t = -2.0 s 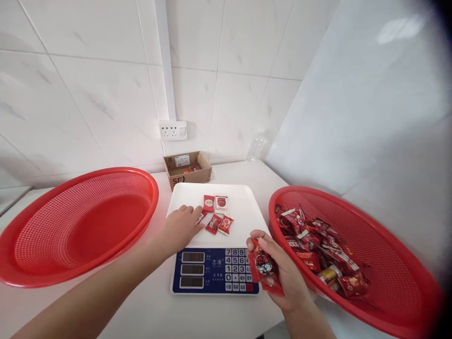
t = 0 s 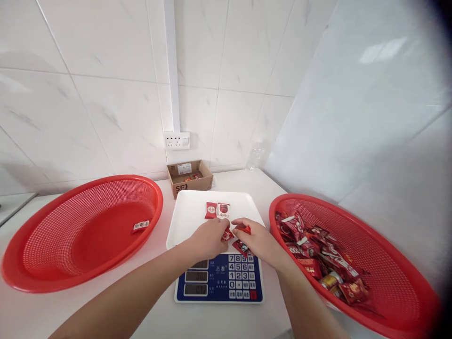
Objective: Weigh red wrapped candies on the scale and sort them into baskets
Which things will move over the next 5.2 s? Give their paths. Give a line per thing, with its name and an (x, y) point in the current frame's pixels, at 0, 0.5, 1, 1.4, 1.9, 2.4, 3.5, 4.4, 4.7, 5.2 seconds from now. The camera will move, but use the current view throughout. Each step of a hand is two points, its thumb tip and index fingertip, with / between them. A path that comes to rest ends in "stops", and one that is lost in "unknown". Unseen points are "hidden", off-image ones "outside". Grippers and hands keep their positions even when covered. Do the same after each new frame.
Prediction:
red candy with round logo: (211, 210) (211, 210) (211, 211) (166, 219) (110, 229) stops
white candy packet with red picture: (224, 211) (224, 211) (224, 211) (224, 211) (224, 211) (197, 194) (68, 234) stops
small red square candy: (161, 213) (132, 204) (135, 217) stops
red candy with gold edges: (227, 234) (152, 243) (69, 253) stops
small orange-red candy: (246, 229) (260, 234) (259, 242) (268, 244) (259, 239) (267, 242) (202, 228) (209, 206) stops
dark red and black candy: (241, 248) (252, 251) (251, 260) (260, 264) (251, 257) (256, 260) (194, 233) (197, 235) (225, 227) (224, 215)
small red candy with pale print: hidden hidden hidden hidden hidden hidden hidden (193, 243) (181, 237) (180, 231)
left hand: (227, 242)/(228, 233) (140, 204)/(134, 200) (214, 216)/(214, 207) (198, 207)/(199, 205) (213, 217)/(215, 205) (187, 206)/(199, 204) (192, 222)/(199, 220) (201, 231)/(203, 229) (187, 232)/(183, 220) (186, 230)/(181, 215)
right hand: (234, 229)/(229, 224) (244, 231)/(241, 226) (244, 236)/(239, 229) (252, 240)/(246, 233) (244, 234)/(238, 229) (249, 238)/(244, 232) (199, 236)/(192, 216) (202, 232)/(197, 219) (227, 222)/(224, 211) (224, 218)/(216, 211)

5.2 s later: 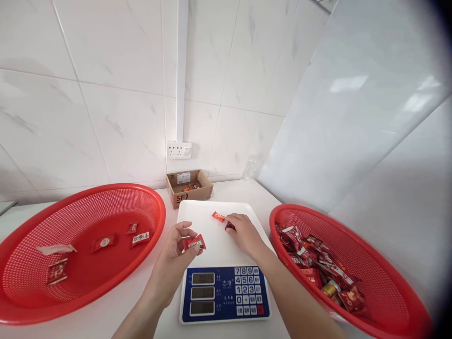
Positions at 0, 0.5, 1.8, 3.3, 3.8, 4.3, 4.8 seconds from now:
small red candy with pale print: (194, 243) (209, 234) (211, 225) stops
red Coco packet with checkered end: hidden hidden hidden (232, 225) (229, 231) (227, 237) (227, 235)
small pinkish-red candy: hidden hidden hidden (232, 238) (225, 251) stops
red packet with gold lettering: hidden hidden hidden (192, 242) (191, 238) (197, 239) (218, 256)
left hand: (198, 242)/(191, 226) (200, 246)/(198, 225) (199, 240)/(193, 224) (200, 235)/(195, 228) (199, 235)/(193, 228) (201, 242)/(197, 230) (215, 264)/(223, 258)
right hand: (229, 229)/(221, 222) (215, 228)/(209, 228) (305, 260)/(301, 256) (231, 229)/(231, 225) (229, 239)/(228, 234) (232, 240)/(225, 233) (222, 255)/(217, 250)

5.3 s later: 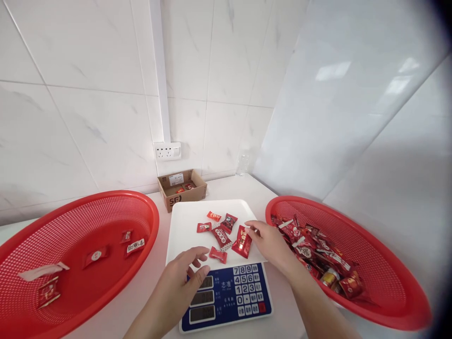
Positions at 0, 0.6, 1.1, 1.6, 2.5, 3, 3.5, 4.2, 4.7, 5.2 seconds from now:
small pinkish-red candy: (218, 254) (218, 254) (218, 254) (218, 254) (210, 257) (208, 256) (212, 254) (214, 256) (213, 253) (209, 245)
right hand: (247, 228)/(242, 226) (223, 259)/(216, 254) (223, 253)/(216, 244) (232, 248)/(224, 238) (221, 255)/(214, 241) (218, 257)/(209, 245) (218, 257)/(211, 247) (230, 240)/(224, 229) (219, 255)/(212, 248) (214, 246)/(209, 242)

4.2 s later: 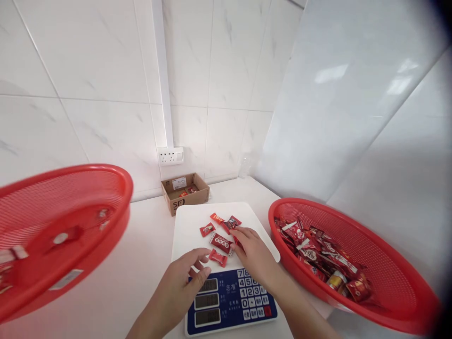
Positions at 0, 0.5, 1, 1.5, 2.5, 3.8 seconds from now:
small pinkish-red candy: (218, 257) (217, 255) (213, 247) stops
red packet with gold lettering: hidden hidden (253, 246) (249, 243) (241, 239) (244, 241)
left hand: (207, 264)/(211, 254) (207, 264)/(211, 254) (207, 266)/(212, 252) (206, 265)/(211, 253) (206, 265)/(211, 252) (203, 266)/(204, 265)
right hand: (234, 242)/(227, 231) (222, 257)/(216, 250) (217, 248)/(213, 244) (232, 231)/(214, 226) (243, 243)/(233, 232) (293, 264)/(286, 250)

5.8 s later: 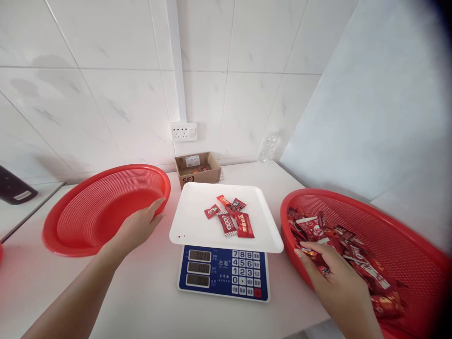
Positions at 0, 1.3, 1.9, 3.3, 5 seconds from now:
small orange-red candy: (223, 201) (161, 184) (149, 198) stops
dark red and black candy: (237, 205) (237, 205) (247, 204) (151, 193) (151, 193)
red packet with gold lettering: (244, 225) (244, 225) (250, 223) (122, 221) (122, 221)
small red oblong candy: (308, 251) (303, 254) (304, 255) (245, 231) (213, 207)
left hand: (163, 210)/(163, 199) (165, 184)/(166, 182) (265, 228)/(256, 207) (138, 222)/(154, 209) unknown
right hand: (300, 250)/(300, 245) (296, 251)/(291, 246) (295, 250)/(291, 246) (243, 231)/(237, 224) (366, 234)/(357, 210)

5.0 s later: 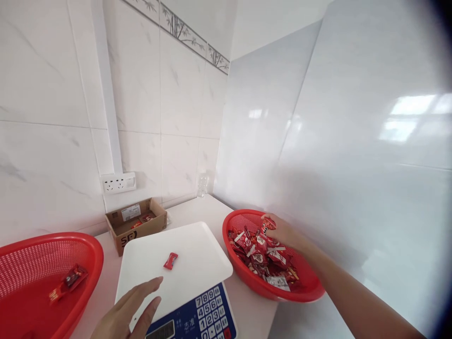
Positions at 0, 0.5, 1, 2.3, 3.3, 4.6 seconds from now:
red packet with black lettering: (268, 224) (184, 262) (197, 255) (189, 250) stops
dark red packet with white circle: hidden (162, 273) (121, 276) (184, 270) hidden (190, 273)
red KitKat packet: hidden (163, 289) (140, 285) (148, 293) (160, 285) (169, 266)
right hand: (267, 234)/(260, 220) (180, 269)/(180, 244) (190, 260)/(195, 237) (187, 264)/(185, 263) (162, 289)/(153, 280) (242, 242)/(242, 235)

